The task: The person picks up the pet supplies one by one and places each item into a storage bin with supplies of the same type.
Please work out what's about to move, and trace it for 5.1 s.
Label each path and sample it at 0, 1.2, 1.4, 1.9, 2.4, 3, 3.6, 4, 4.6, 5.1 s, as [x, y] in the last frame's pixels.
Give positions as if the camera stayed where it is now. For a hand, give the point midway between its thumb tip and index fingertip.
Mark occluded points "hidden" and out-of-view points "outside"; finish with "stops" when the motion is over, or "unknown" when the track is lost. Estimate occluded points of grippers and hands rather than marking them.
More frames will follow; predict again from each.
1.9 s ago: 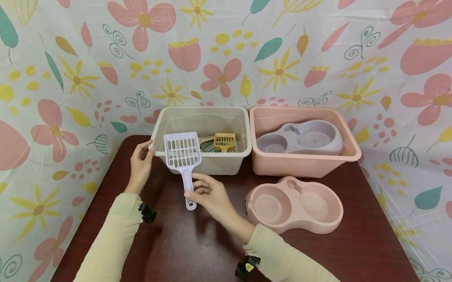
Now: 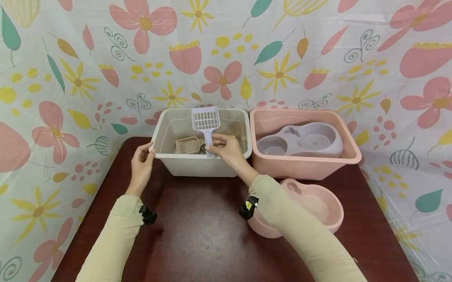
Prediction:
right hand: [216, 140] [221, 134] [221, 133] [230, 135] [245, 144] [265, 152] [288, 155] [298, 155] [321, 154] [345, 151]

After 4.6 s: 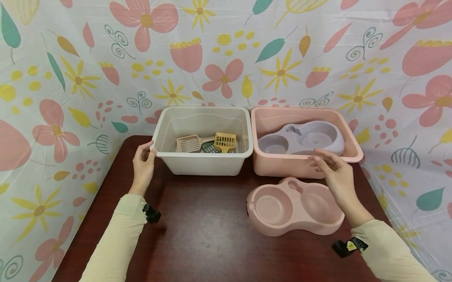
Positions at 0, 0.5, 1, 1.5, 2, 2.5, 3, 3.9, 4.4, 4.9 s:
left hand: [161, 146] [161, 146] [161, 146] [162, 146] [162, 146] [161, 145] [161, 145] [161, 159] [203, 181] [237, 199]
right hand: [322, 153] [347, 150] [368, 149] [384, 150] [375, 153] [364, 150] stops

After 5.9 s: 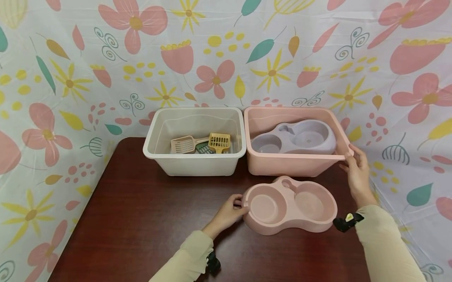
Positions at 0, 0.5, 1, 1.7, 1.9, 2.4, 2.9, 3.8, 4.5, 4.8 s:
pink double pet bowl: [290, 206] [290, 206] [290, 206] [279, 205] [277, 204] [275, 198] [268, 186] [264, 147] [277, 130] [286, 125]
left hand: [253, 202] [256, 197] [255, 196] [242, 194] [238, 193] [230, 186] [218, 173] [218, 139] [234, 124] [244, 120]

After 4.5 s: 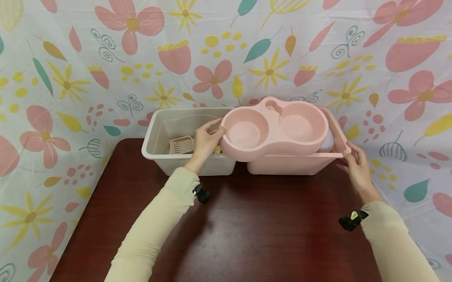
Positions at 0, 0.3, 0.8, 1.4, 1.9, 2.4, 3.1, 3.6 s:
pink double pet bowl: [275, 129] [284, 124] [291, 123] [295, 125] [295, 125] [295, 125] [299, 126] [292, 133]
left hand: [232, 123] [242, 119] [253, 118] [258, 119] [258, 121] [258, 121] [262, 121] [256, 122]

